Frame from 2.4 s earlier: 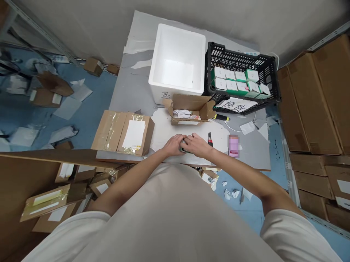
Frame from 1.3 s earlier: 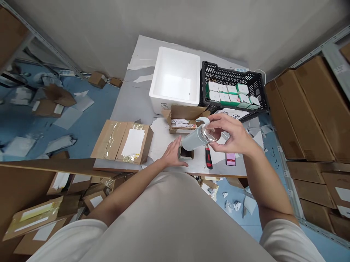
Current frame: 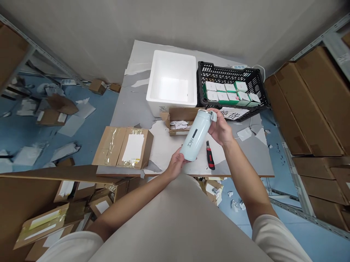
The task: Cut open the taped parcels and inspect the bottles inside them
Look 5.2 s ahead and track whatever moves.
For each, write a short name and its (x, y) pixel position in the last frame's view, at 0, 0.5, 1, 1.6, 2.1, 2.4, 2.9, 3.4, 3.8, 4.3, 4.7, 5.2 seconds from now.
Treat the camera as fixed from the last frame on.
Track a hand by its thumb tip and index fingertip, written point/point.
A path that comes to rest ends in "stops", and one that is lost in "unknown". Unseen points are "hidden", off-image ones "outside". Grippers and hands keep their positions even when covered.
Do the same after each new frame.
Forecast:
light blue bottle: (197, 135) (196, 136) (196, 135) (196, 136) (196, 150) (190, 151) (182, 151) (183, 154) (184, 155) (183, 154) (186, 154) (186, 154)
green and white product box: hidden (191, 158) hidden hidden (184, 153) (184, 151) (182, 153) (184, 153) stops
left hand: (181, 153)/(190, 147) (178, 148)/(187, 145) (190, 159)/(183, 143) (174, 147)/(191, 151) (187, 168)/(186, 145) (186, 162)/(185, 145) (184, 159)/(184, 144) (186, 162)/(184, 146) (185, 161)/(186, 146) (185, 161)/(186, 146) (188, 161)/(188, 146) (187, 162)/(180, 139)
right hand: (219, 116)/(208, 112) (215, 121)/(208, 113) (211, 120)/(210, 115) (211, 123)/(212, 115) (206, 156)/(213, 147) (196, 159)/(201, 151) (185, 156)/(184, 151) (192, 162)/(185, 156) (191, 157)/(188, 158) (190, 154)/(186, 156) (195, 156)/(190, 158) (194, 157)/(193, 149)

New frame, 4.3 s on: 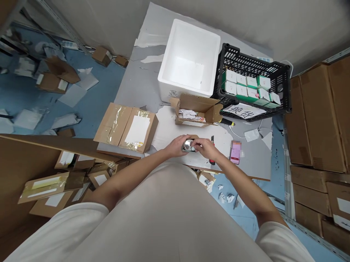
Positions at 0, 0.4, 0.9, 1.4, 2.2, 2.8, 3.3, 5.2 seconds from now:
green and white product box: (189, 144) (192, 145) (192, 145) (191, 145) (291, 45) (225, 70) (231, 67) (231, 67)
open cardboard box with packing paper: (196, 112) (196, 112) (196, 112) (196, 112) (198, 111) (192, 120) (236, 197) (236, 197)
left hand: (188, 152)/(192, 137) (191, 153)/(195, 138) (190, 154)/(188, 130) (189, 154)/(191, 138) (180, 124)/(185, 122) (177, 131)/(184, 128) (177, 132)/(174, 119) (208, 206)/(222, 197)
right hand: (195, 146)/(191, 148) (200, 150)/(195, 151) (200, 151)/(199, 142) (191, 155)/(191, 148) (309, 47)/(317, 41) (224, 67)/(228, 68) (236, 107)/(239, 100) (200, 240)/(212, 253)

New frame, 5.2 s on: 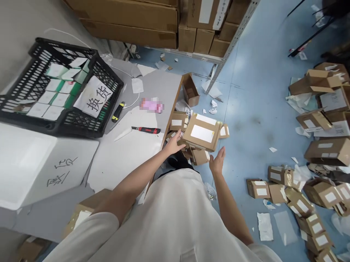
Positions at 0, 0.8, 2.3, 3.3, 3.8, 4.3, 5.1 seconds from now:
taped cardboard parcel with white labels: (87, 215) (87, 215) (122, 163) (123, 163) (118, 165) (124, 165) (125, 165)
left hand: (185, 146)/(181, 130) (104, 234)/(113, 230) (117, 184)/(110, 184) (122, 184)/(118, 184) (121, 185)/(121, 184) (111, 191)/(119, 185) (112, 185)/(120, 181)
right hand: (212, 155)/(222, 146) (99, 189)/(88, 180) (140, 157)/(136, 146) (137, 147)/(135, 147) (133, 152)/(131, 148) (131, 146)/(131, 147) (124, 150)/(135, 150)

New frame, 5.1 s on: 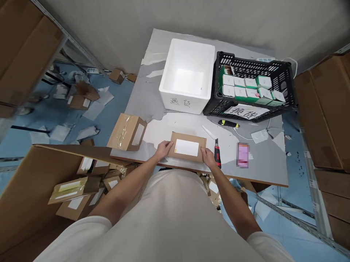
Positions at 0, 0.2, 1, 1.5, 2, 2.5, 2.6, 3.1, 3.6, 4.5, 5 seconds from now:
red and black utility knife: (217, 153) (217, 153) (217, 153) (217, 148) (227, 149) (192, 141) (191, 141) (223, 150) (233, 153) (218, 160) (216, 169)
left hand: (172, 143)/(173, 145) (169, 144)/(172, 145) (173, 144)/(172, 148) (173, 140)/(172, 147) (181, 157)/(186, 151) (179, 155)/(186, 151) (179, 155)/(186, 151) (179, 154)/(187, 150) (181, 155)/(187, 151) (188, 155)/(191, 134) (189, 155)/(190, 134)
right hand: (202, 148)/(200, 153) (206, 150)/(201, 150) (206, 149)/(204, 153) (213, 151)/(215, 149) (223, 156)/(224, 146) (197, 146)/(184, 141) (197, 146)/(184, 142) (233, 154)/(214, 148) (241, 162)/(232, 151) (219, 165)/(218, 157) (218, 176)/(216, 167)

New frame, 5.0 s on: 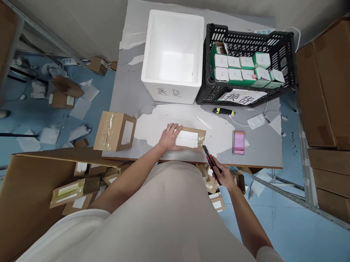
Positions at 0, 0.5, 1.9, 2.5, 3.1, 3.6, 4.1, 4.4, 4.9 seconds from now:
taped cardboard parcel with white labels: (186, 138) (184, 133) (181, 135) (180, 138) stops
red and black utility knife: (212, 162) hidden (199, 154) (208, 135) (209, 146) (208, 148) (208, 146) (208, 146) (206, 154)
left hand: (183, 150)/(183, 128) (184, 145)/(174, 124) (174, 123)/(174, 115) (166, 143)/(159, 144) (175, 148)/(170, 128) (178, 151)/(176, 127) stops

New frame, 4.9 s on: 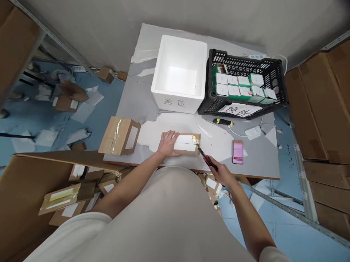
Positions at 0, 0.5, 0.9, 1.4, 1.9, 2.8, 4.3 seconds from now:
red and black utility knife: (208, 160) (222, 156) (206, 152) (206, 143) (203, 155) (206, 141) (190, 149)
left hand: (180, 154)/(180, 134) (179, 154)/(174, 131) (167, 154)/(166, 147) (168, 141)/(168, 145) (167, 156)/(167, 149) (174, 155)/(173, 145) (174, 158)/(181, 155)
right hand: (212, 167)/(210, 157) (218, 163)/(223, 156) (201, 153)/(203, 150) (201, 146)/(203, 143) (199, 158)/(201, 155) (203, 147)/(203, 143) (200, 152)/(186, 147)

